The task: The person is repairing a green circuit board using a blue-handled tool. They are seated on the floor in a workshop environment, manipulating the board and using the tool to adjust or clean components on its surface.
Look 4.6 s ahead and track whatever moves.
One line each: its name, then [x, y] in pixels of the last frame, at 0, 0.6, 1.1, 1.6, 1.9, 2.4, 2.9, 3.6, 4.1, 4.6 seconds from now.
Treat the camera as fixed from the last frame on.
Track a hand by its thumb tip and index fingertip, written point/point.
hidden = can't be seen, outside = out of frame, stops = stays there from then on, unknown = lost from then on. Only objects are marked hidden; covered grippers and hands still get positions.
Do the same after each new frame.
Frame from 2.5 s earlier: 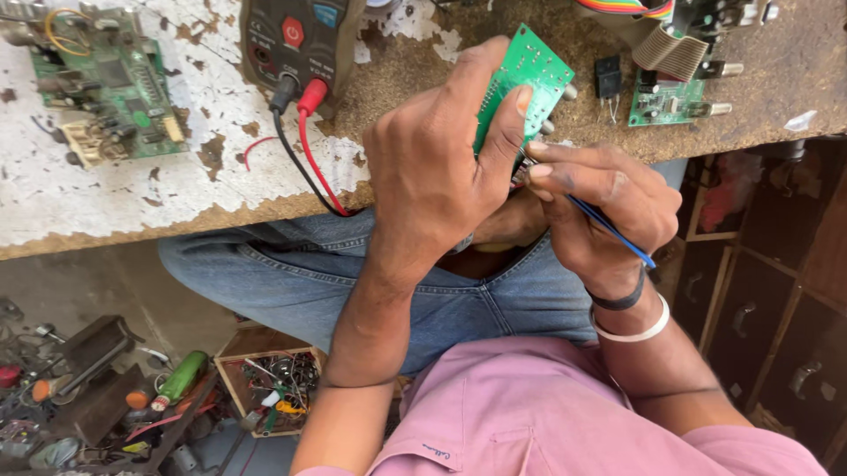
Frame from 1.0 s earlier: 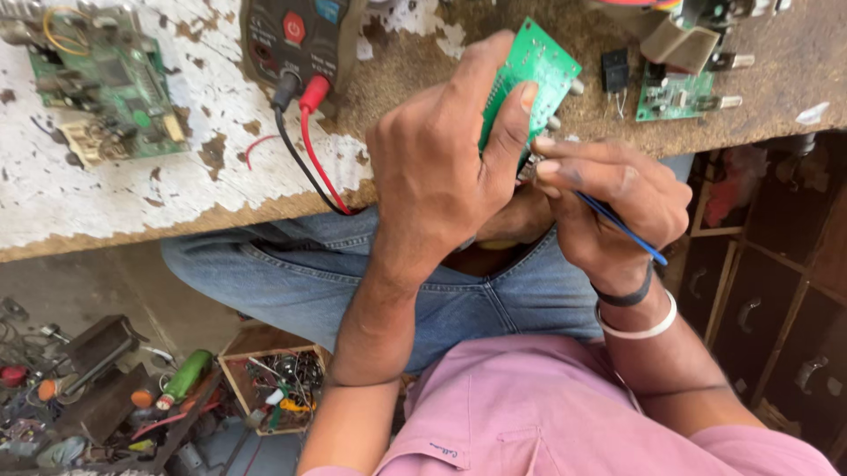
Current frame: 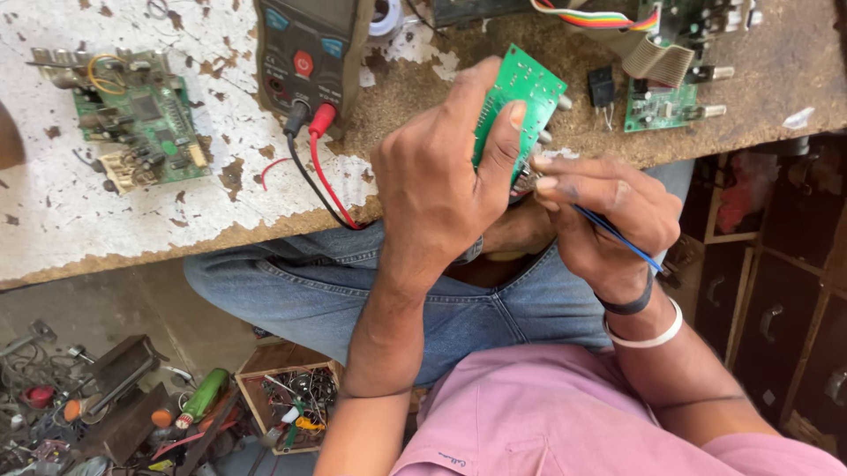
green circuit board with metal connectors: [517, 116] [531, 113] [537, 114] [510, 89] [538, 101] [490, 100] [499, 125] [506, 110] [488, 131] [488, 135]
blue-handled tweezers: [594, 218] [604, 220] [605, 224] [688, 189] [666, 193] [690, 199] [627, 198] [623, 196] [623, 212] [633, 204]
left hand: [522, 103]/[499, 67] [537, 98]/[515, 65] [541, 97]/[519, 62] [525, 117]/[476, 51] [538, 121]/[518, 95] [501, 110]/[491, 105] [508, 104]/[484, 96] [503, 97]/[478, 80] [502, 107]/[475, 120] [521, 129]/[483, 123]
right hand: [539, 183]/[553, 183] [547, 183]/[563, 180] [558, 178]/[568, 178] [642, 181]/[641, 161] [615, 181]/[622, 163] [653, 195]/[640, 157] [563, 192]/[574, 149] [545, 194]/[559, 150] [554, 218]/[566, 169] [575, 204]/[582, 171]

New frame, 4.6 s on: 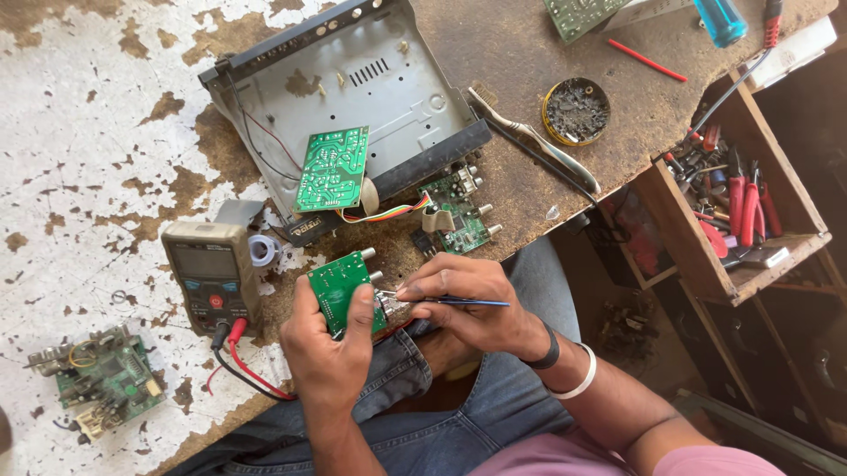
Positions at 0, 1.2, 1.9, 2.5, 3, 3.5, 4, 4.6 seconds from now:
blue-handled tweezers: [450, 300] [474, 277] [459, 294] [445, 297] [449, 292] [454, 300] [449, 310] [445, 305]
left hand: [363, 286]/[345, 290] [383, 295]/[354, 277] [357, 282]/[342, 267] [339, 285]/[328, 266] stops
right hand: [417, 315]/[408, 295] [439, 288]/[437, 267] [421, 304]/[421, 278] [410, 315]/[417, 289] [413, 307]/[423, 286] [415, 316]/[427, 295] [409, 323]/[419, 302] [409, 321]/[418, 296]

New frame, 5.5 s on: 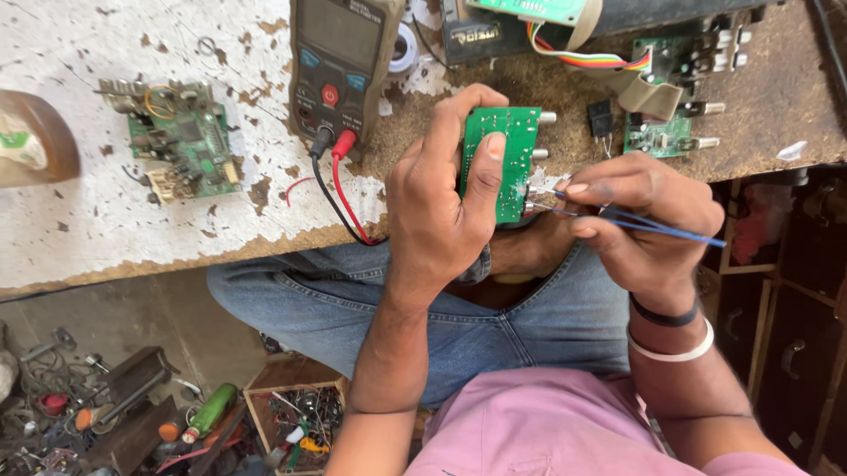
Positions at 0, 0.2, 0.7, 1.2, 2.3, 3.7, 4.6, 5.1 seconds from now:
green circuit board with metal connectors: [499, 164] [507, 165] [518, 144] [519, 179] [521, 200] [509, 187] [480, 142] [484, 194]
blue-handled tweezers: [629, 221] [645, 204] [658, 200] [630, 202] [654, 227] [641, 202] [651, 193] [672, 246]
left hand: [498, 131]/[490, 108] [504, 132]/[498, 106] [524, 156]/[491, 140] [519, 177]/[499, 167] [522, 196]/[496, 191] [526, 170]/[493, 166] [494, 158]/[470, 120] [476, 189]/[489, 136]
right hand: [567, 212]/[582, 184] [582, 191]/[602, 164] [587, 189]/[613, 149] [557, 204]/[576, 163] [577, 238]/[603, 192] [581, 204]/[589, 171] [590, 184]/[602, 147] [606, 234]/[604, 191]

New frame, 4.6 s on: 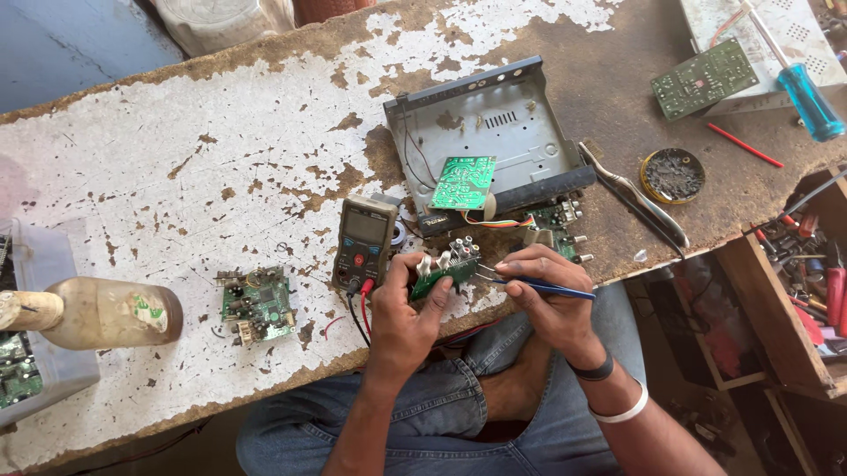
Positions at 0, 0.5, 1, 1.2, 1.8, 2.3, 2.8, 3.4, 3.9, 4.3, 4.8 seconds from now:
green circuit board with metal connectors: [443, 275] [451, 303] [457, 300] [456, 301] [458, 306] [459, 304] [467, 308] [461, 317] [468, 314] stops
blue-handled tweezers: [536, 284] [558, 309] [555, 298] [555, 297] [551, 298] [540, 298] [549, 335] [548, 350] [533, 346] [536, 341] [565, 337]
left hand: [451, 281]/[437, 266] [447, 301]/[447, 271] [467, 297]/[444, 269] [468, 300]/[443, 277] [480, 326]/[447, 289] [478, 325]/[449, 287] [471, 333]/[467, 289] [487, 336]/[469, 288] [487, 337]/[468, 286] [489, 339]/[470, 289] [491, 344]/[467, 287]
right hand: [504, 285]/[504, 267] [518, 308]/[516, 290] [540, 310]/[521, 280] [541, 309]/[523, 281] [512, 304]/[522, 287] [498, 293]/[518, 284] [510, 328]/[522, 313] [503, 343]/[516, 325] [489, 333]/[506, 325] [496, 325]/[512, 318] [519, 338]/[531, 317]

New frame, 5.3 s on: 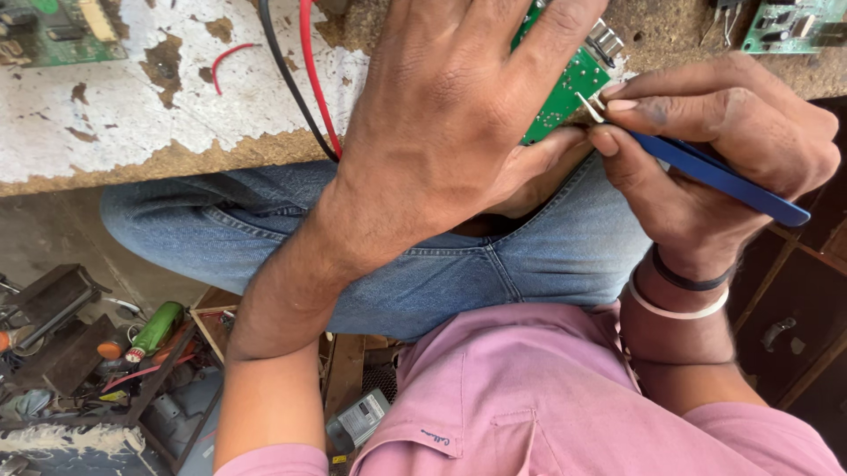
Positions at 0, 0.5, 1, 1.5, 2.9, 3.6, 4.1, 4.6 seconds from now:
blue-handled tweezers: [691, 160] [681, 174] [692, 158] [667, 173] [707, 157] [713, 158] [686, 176] [685, 178]
left hand: [550, 132]/outside [555, 133]/[586, 1] [561, 131]/[574, 15] [558, 134]/[563, 29] [562, 123]/[559, 44] [553, 125]/[556, 57] [562, 127]/[561, 46] [559, 130]/[561, 37]
right hand: [604, 132]/[629, 113] [589, 136]/[624, 126] [602, 125]/[638, 108] [583, 140]/[613, 133] [612, 119]/[648, 104] [605, 129]/[632, 113] [595, 134]/[626, 114] [608, 130]/[628, 113]

